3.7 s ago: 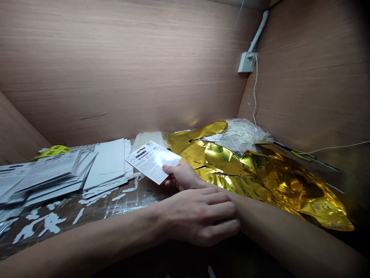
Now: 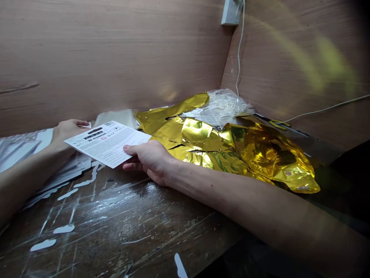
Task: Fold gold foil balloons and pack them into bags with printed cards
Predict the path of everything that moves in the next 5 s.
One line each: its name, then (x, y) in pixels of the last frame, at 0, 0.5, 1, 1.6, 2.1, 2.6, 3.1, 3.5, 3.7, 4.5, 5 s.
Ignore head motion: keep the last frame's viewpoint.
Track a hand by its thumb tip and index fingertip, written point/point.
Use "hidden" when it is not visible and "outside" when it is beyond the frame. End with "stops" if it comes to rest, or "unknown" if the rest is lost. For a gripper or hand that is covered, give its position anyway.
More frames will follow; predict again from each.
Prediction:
printed balloon card: (108, 143) (114, 144) (119, 149) (113, 149) (84, 175) (85, 175) (98, 156) (99, 152) (99, 151) (74, 162) (44, 175)
clear plastic bag: (114, 118) (97, 117) (78, 114) (44, 108) hidden hidden hidden hidden hidden outside hidden
right hand: (122, 150)/(121, 147) (127, 152)/(122, 149) (130, 154)/(125, 152) (127, 154)/(122, 154) (110, 173)/(108, 176) (104, 169)/(111, 170) (105, 150)/(129, 158) (108, 146)/(129, 154) (108, 145)/(129, 153) (91, 162)/(114, 170) (80, 176)/(106, 184)

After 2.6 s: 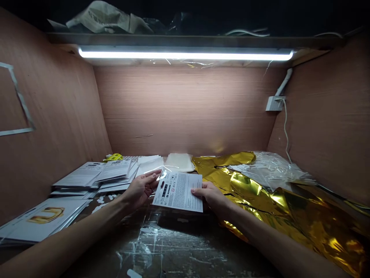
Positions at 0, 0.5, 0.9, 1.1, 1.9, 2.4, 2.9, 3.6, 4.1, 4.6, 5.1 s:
printed balloon card: (179, 191) (186, 181) (187, 179) (188, 179) (181, 181) (169, 184) (168, 184) (166, 184) (163, 184) (164, 185) (159, 184)
clear plastic bag: (175, 178) (172, 186) (176, 184) (175, 184) (171, 185) (163, 187) (163, 187) (162, 187) (162, 186) (161, 187) (152, 188)
thin white straw: hidden hidden hidden hidden hidden hidden hidden hidden hidden (233, 167) (222, 152)
left hand: (158, 176)/(163, 170) (156, 180)/(167, 178) (160, 184)/(170, 182) (158, 183)/(169, 181) (162, 184)/(167, 182) (162, 184)/(163, 181) (164, 184)/(164, 183) (168, 186)/(170, 185) (166, 186)/(167, 182) (166, 187)/(167, 181) (155, 179)/(160, 178)
right hand: (190, 191)/(189, 193) (194, 180)/(200, 189) (197, 178)/(201, 186) (197, 178)/(201, 186) (190, 184)/(193, 193) (185, 190)/(189, 201) (184, 191)/(187, 202) (181, 191)/(185, 204) (211, 167)/(215, 173) (234, 164)/(239, 167) (230, 154)/(232, 155)

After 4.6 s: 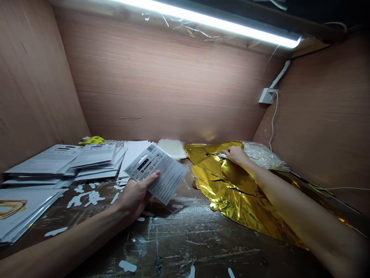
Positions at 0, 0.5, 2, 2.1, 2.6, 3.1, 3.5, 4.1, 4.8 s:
thin white straw: (223, 155) (217, 140) (183, 166) (186, 170) hidden hidden hidden hidden hidden
left hand: (159, 174)/(160, 168) (147, 166)/(152, 165) (153, 172)/(155, 171) (155, 174)/(157, 172) (156, 172)/(163, 171) (168, 190)/(173, 181) (166, 187)/(172, 183) (165, 186)/(170, 182) (168, 190)/(173, 183)
right hand: (224, 153)/(228, 155) (225, 142)/(226, 143) (192, 168)/(194, 173) (190, 173)/(188, 174) (191, 178)/(177, 175) (172, 200)/(167, 199) (167, 208)/(169, 209) (170, 205)/(166, 204) (169, 206)/(168, 211)

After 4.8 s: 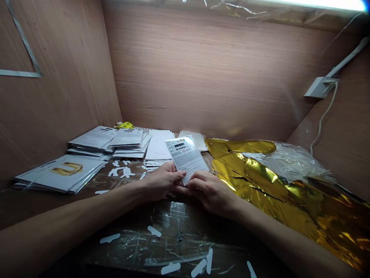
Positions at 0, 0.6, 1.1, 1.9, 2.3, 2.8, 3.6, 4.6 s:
printed balloon card: (187, 158) (186, 158) (180, 156) (185, 163) (184, 178) stops
clear plastic bag: (187, 161) (187, 161) (182, 158) (186, 166) (185, 180) stops
left hand: (190, 175)/(195, 170) (191, 176)/(193, 176) (183, 168)/(188, 167) (183, 172)/(188, 174) (192, 188)/(175, 188) (185, 193)/(180, 195) (172, 195)/(176, 195) (184, 195)/(175, 195)
right hand: (191, 190)/(189, 194) (189, 189)/(188, 193) (216, 157)/(214, 160) (207, 178)/(200, 175) (203, 192)/(202, 197) (200, 189)/(199, 189) (202, 185)/(200, 187) (202, 179)/(200, 185)

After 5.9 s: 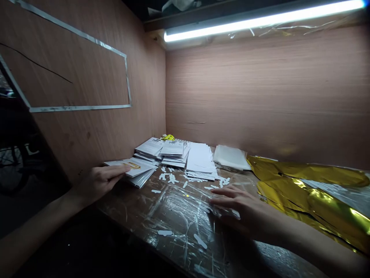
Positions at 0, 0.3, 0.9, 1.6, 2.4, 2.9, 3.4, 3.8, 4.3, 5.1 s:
printed balloon card: (131, 166) (134, 169) (138, 166) stops
clear plastic bag: (131, 166) (134, 169) (138, 166) stops
gold foil balloon: (306, 195) (306, 195) (306, 195) (306, 195) (306, 195) (335, 202) (329, 198) (328, 195) (323, 198) (293, 188)
left hand: (125, 174)/(132, 169) (127, 182)/(136, 170) (129, 174)/(136, 169) (127, 179)/(133, 170) unknown
right hand: (222, 215)/(207, 203) (190, 207)/(176, 202) (151, 185)/(148, 172) (149, 181)/(147, 167) (230, 199)/(218, 188) (323, 210)/(324, 204) (360, 191)/(342, 187) (355, 183)/(364, 191) outside/(355, 180) (315, 171)/(302, 170)

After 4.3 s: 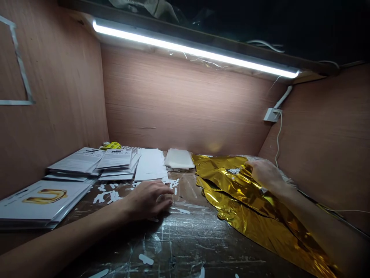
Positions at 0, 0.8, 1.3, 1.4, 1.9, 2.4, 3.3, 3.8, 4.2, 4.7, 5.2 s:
gold foil balloon: (234, 181) (219, 178) (198, 180) (195, 185) (192, 187) (197, 187) (194, 187) (194, 190) (193, 190) (196, 188) (195, 188)
left hand: (171, 200)/(174, 196) (170, 201)/(175, 194) (174, 197)/(176, 172) (167, 190)/(175, 182) (169, 208)/(173, 207) (178, 204)/(179, 199) (174, 201)/(171, 176) (175, 207)/(179, 188) (173, 213)/(178, 203) (189, 223)/(197, 200) (189, 230)/(197, 215)
right hand: (253, 166)/(245, 165) (228, 164)/(223, 164) (208, 189)/(208, 190) (207, 196)/(205, 199) (217, 192)/(209, 195) (228, 173)/(218, 163) (201, 196)/(194, 191) (200, 192)/(198, 197) (199, 196)/(198, 198) stops

